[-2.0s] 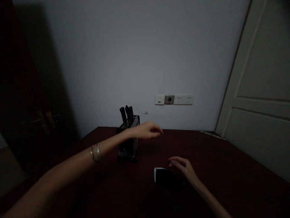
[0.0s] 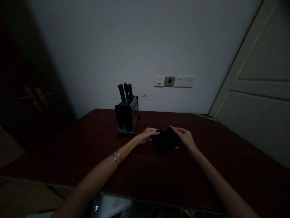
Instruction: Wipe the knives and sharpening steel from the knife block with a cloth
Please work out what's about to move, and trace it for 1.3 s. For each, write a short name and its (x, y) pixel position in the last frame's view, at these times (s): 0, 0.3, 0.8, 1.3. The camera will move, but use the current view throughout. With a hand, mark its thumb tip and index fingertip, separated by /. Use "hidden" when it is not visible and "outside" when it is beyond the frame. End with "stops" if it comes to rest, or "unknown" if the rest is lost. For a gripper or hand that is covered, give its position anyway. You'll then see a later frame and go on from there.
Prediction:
black and pale blue cloth: (166, 139) (169, 139) (179, 145) (191, 152)
left hand: (160, 134)/(162, 134) (163, 142)/(165, 135) (161, 140)/(161, 134) (160, 141)/(163, 138)
right hand: (174, 128)/(173, 130) (177, 128)/(177, 131) (184, 138)/(184, 136) (196, 152)/(193, 142)

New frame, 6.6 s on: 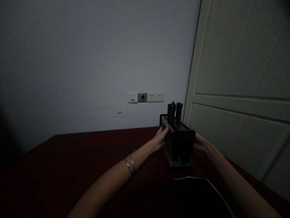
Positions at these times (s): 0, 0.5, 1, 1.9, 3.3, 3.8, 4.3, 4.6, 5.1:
black and pale blue cloth: (202, 199) (202, 199) (202, 199) (202, 199) (202, 199) (202, 199) (203, 209) (156, 195) (71, 202)
left hand: (170, 125)/(171, 127) (151, 130)/(154, 134) (113, 140)/(115, 139) (125, 156)/(126, 150) (126, 156)/(127, 150) (162, 169)/(160, 176) (178, 189)/(175, 188) (139, 172)/(142, 168) (64, 184)/(74, 165)

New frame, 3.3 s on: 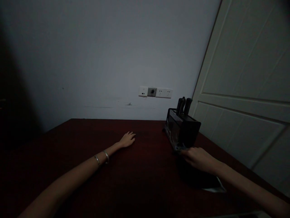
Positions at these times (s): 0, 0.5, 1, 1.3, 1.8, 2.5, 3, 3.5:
black and pale blue cloth: (199, 174) (199, 174) (199, 177) (165, 162) (99, 162) (92, 168) (89, 169) (86, 171)
left hand: (136, 140)/(137, 135) (168, 149)/(166, 155) (181, 164)/(178, 163) (152, 147)/(153, 145) (93, 150)/(97, 139) (86, 176)/(98, 161) unknown

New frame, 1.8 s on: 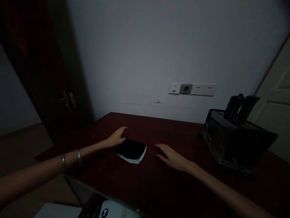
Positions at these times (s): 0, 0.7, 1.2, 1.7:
black and pale blue cloth: (131, 151) (126, 154) (124, 154) (122, 155)
left hand: (127, 139)/(130, 131) (122, 159)/(130, 149) unknown

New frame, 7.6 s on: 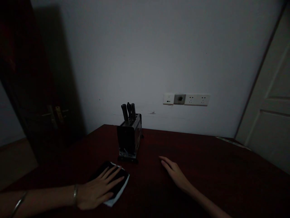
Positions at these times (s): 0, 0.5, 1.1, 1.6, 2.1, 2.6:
black and pale blue cloth: (110, 183) (111, 184) (106, 176) stops
left hand: (112, 195)/(124, 178) (115, 186)/(126, 172) (171, 154)/(165, 146) (168, 153)/(166, 146) stops
right hand: (162, 161)/(158, 157) (163, 161)/(159, 157) (176, 160)/(175, 152) (178, 160)/(178, 153) (181, 159)/(183, 154) unknown

